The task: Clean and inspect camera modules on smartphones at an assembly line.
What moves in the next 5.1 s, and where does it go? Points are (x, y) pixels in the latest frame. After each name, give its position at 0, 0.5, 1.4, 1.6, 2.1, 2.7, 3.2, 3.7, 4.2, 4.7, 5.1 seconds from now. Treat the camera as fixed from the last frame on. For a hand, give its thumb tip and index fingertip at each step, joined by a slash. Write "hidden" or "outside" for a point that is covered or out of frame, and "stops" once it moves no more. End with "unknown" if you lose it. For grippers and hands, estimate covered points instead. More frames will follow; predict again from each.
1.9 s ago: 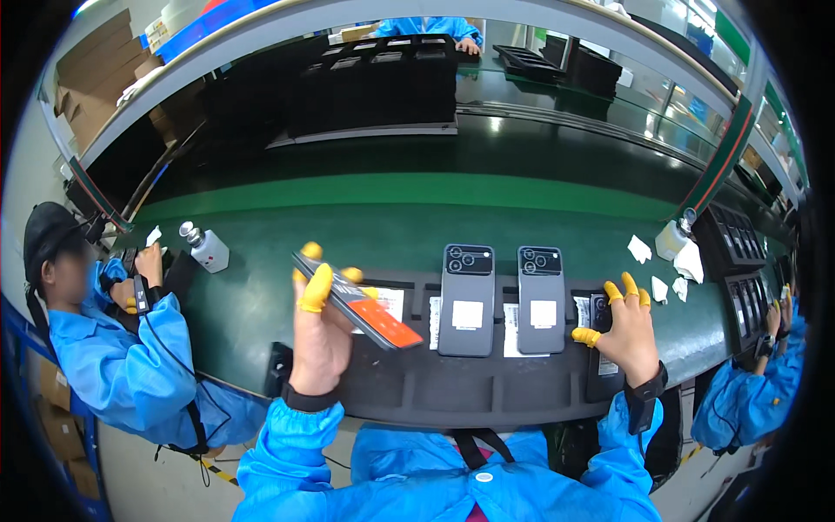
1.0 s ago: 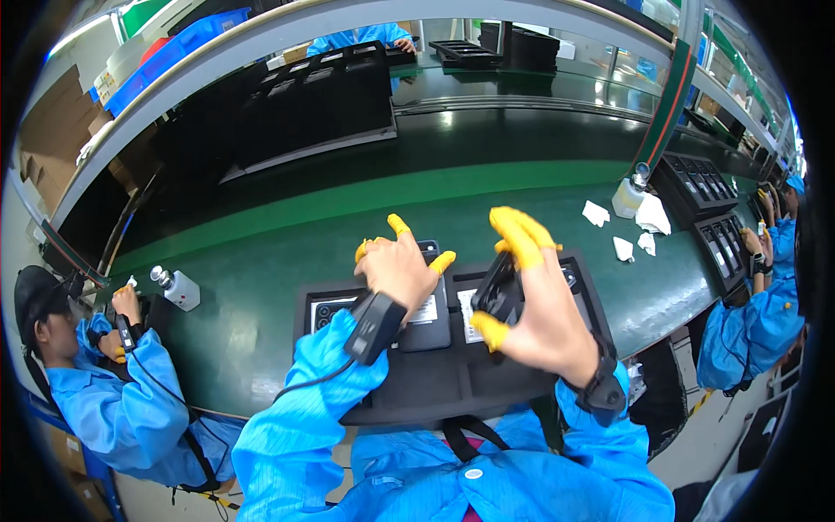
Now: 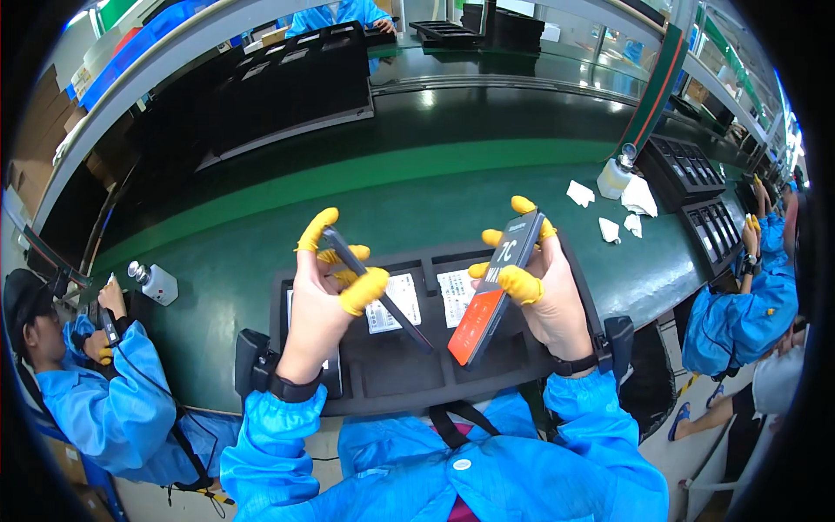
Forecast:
dark gray smartphone: (316, 346) (316, 346) (316, 346) (316, 346) (316, 346) (306, 263) hidden hidden hidden hidden hidden
dark gray smartphone: (378, 290) (378, 284) (373, 279) (378, 283) (398, 332) (371, 257) hidden hidden hidden hidden hidden
dark gray smartphone: (496, 287) (526, 257) (508, 256) (479, 261) (482, 319) (442, 240) hidden hidden hidden hidden hidden
dark gray smartphone: hidden hidden hidden hidden (551, 319) (506, 214) hidden hidden hidden hidden hidden
black foam tray: (433, 329) (433, 329) (433, 329) (433, 329) (433, 329) (411, 229) (550, 106) stops
black foam tray: hidden hidden hidden hidden hidden hidden hidden (292, 86) (385, 226) (422, 298) (411, 300)
gray smartphone with white label: hidden hidden hidden hidden hidden hidden hidden hidden (255, 232) (295, 298) (293, 302)
gray smartphone with white label: hidden hidden hidden hidden hidden hidden hidden hidden (306, 216) (372, 292) (369, 299)
gray smartphone with white label: hidden hidden hidden hidden hidden hidden hidden hidden (373, 211) (457, 301) (456, 300)
gray smartphone with white label: hidden hidden hidden hidden hidden hidden hidden hidden (467, 215) (528, 283) (527, 282)
left hand: (381, 278)/(334, 216) (321, 250)/(349, 245) (311, 253)/(358, 257) (387, 257)/(340, 208) (404, 307)/(356, 259) (284, 296)/(263, 290) (318, 87)/(309, 53) (274, 115)/(275, 88) (356, 293)/(361, 266) (384, 318)/(370, 283) (259, 311)/(245, 306)
right hand: (489, 281)/(516, 204) (569, 219)/(531, 210) (502, 234)/(551, 171) (458, 260)/(502, 181) (496, 283)/(521, 237) (527, 217)/(553, 229) (577, 226)/(583, 195) (596, 260)/(600, 230) (553, 265)/(561, 218) (570, 291)/(584, 275) (558, 284)/(568, 271)

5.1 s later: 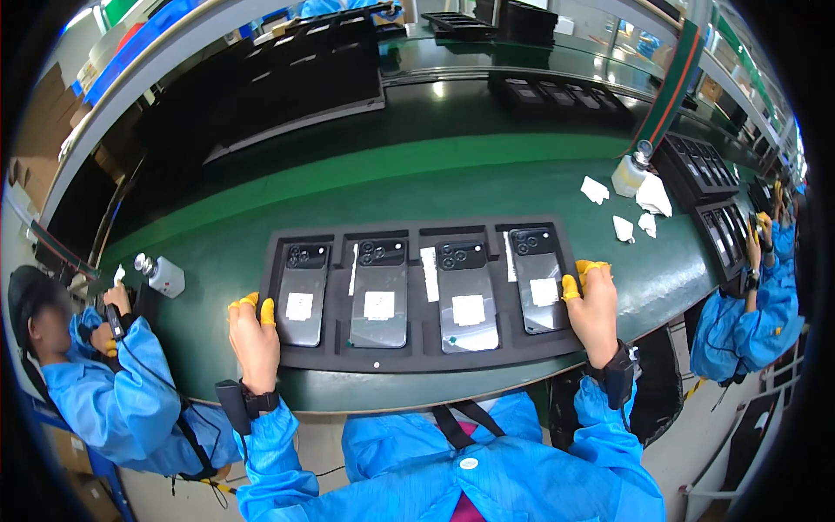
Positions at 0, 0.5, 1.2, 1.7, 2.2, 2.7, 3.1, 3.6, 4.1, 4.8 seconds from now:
black foam tray: (420, 295) (426, 321) stops
gray smartphone with white label: (301, 295) (297, 337) (309, 334) (310, 331) (310, 301) (301, 295) stops
gray smartphone with white label: (378, 294) (387, 330) (391, 323) (391, 323) (391, 323) (386, 325) (385, 274) stops
gray smartphone with white label: (466, 296) (485, 317) (478, 311) (478, 311) (478, 311) (471, 313) (454, 255) (465, 253) stops
gray smartphone with white label: (539, 279) (565, 302) (549, 293) (547, 297) (533, 260) (537, 248) stops
clear plastic protective films: hidden hidden hidden hidden hidden hidden hidden (534, 257) (541, 184) (416, 167)
left hand: (267, 305)/(252, 299) (259, 353)/(244, 344) (270, 318)/(255, 301) (328, 279)/(312, 270) (330, 240)/(311, 214) (397, 268)/(374, 256) (393, 227)/(368, 205) (431, 276)/(443, 238) (547, 373)/(555, 314) (489, 378)/(481, 316)
right hand: (569, 281)/(580, 269) (597, 294)/(607, 277) (584, 257)/(590, 239) (510, 254)/(524, 242) (496, 219)/(503, 187) (422, 289)/(448, 238) (417, 229)/(433, 187) (532, 305)/(536, 291) (538, 197)/(541, 194) (437, 225)/(433, 206)

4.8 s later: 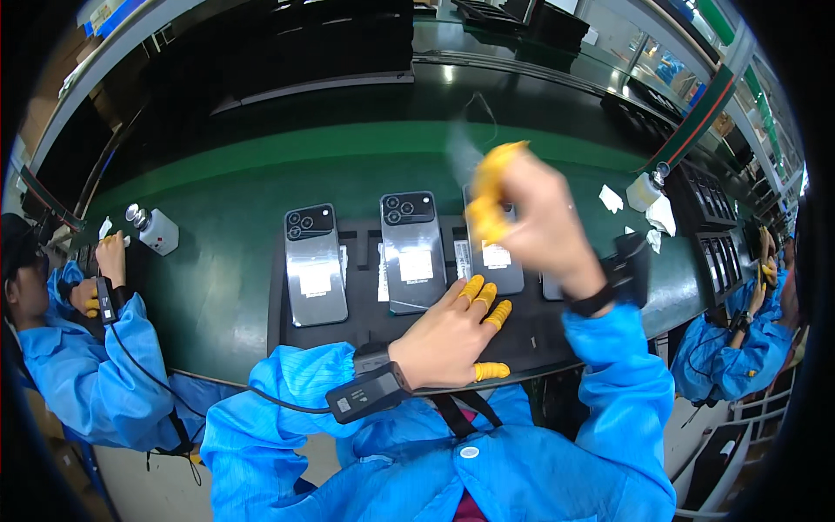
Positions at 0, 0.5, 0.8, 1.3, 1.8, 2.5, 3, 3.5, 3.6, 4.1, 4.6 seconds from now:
clear plastic protective films: (470, 146) (367, 245) (290, 123) (307, 248) (502, 92) (597, 368) (664, 386) stops
left hand: (502, 367)/(499, 305) (440, 382)/(433, 324) (448, 377)/(438, 317) (354, 421)/(350, 381) (362, 363)/(337, 309) (331, 341)/(308, 307) (514, 386)/(538, 330) (599, 385)/(649, 312) (592, 379)/(627, 330) (576, 396)/(628, 351) (561, 354)/(555, 316)
right hand: (480, 209)/(481, 189) (413, 283)/(418, 279) (377, 175)/(383, 151) (316, 316)/(321, 298) (644, 138)/(612, 134) (581, 387)/(579, 386) (641, 278)/(652, 270) (519, 250)/(520, 231) (492, 248)/(496, 233) (471, 275)/(468, 257) (522, 248)/(506, 223)

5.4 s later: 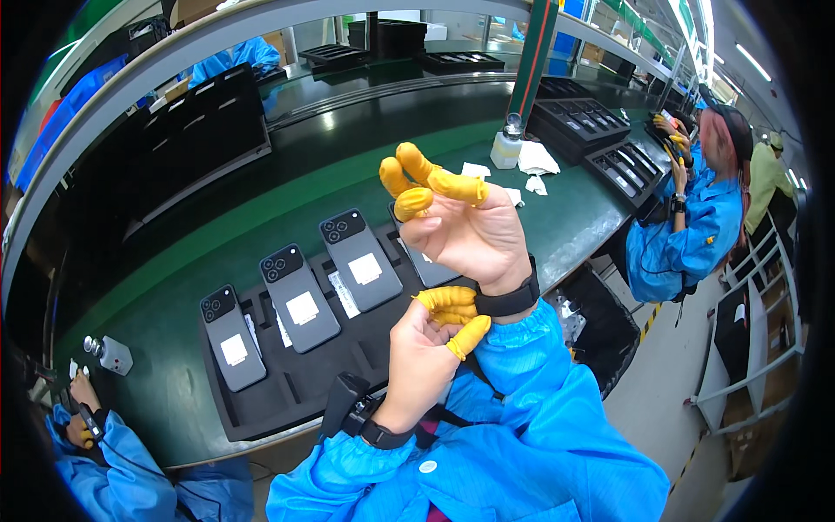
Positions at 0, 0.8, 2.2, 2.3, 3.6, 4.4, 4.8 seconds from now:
left hand: (487, 322)/(464, 293) (524, 367)/(496, 359) (476, 332)/(455, 320) (476, 333)/(456, 320) (443, 329)/(427, 320) (435, 310)/(434, 309) (496, 358)/(475, 343)
right hand: (450, 171)/(399, 147) (658, 286)/(639, 168) (408, 283)/(432, 282) (418, 283)/(439, 278) (392, 251)/(380, 226) (384, 227)/(401, 257) (404, 182)/(399, 272)

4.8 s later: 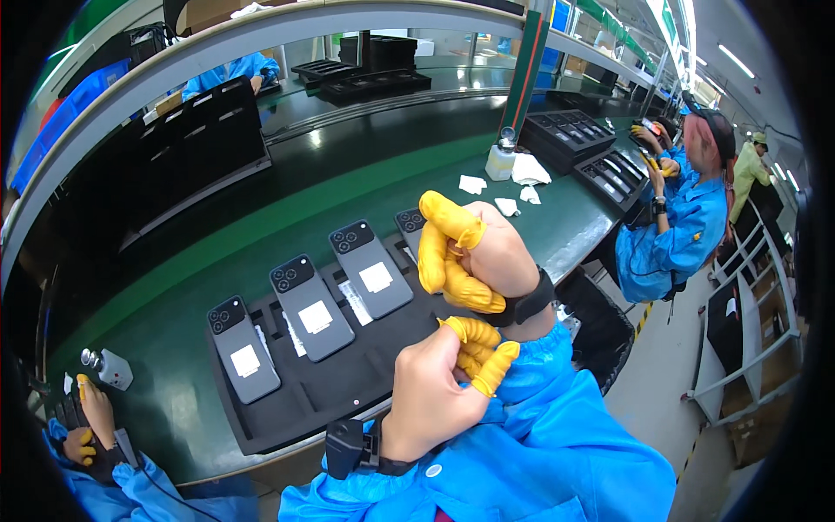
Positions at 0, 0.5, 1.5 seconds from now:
left hand: (511, 349)/(490, 338) (489, 321)/(452, 317) (459, 283)/(458, 316)
right hand: (426, 189)/(420, 273) (387, 209)/(395, 269) (434, 218)/(438, 220)

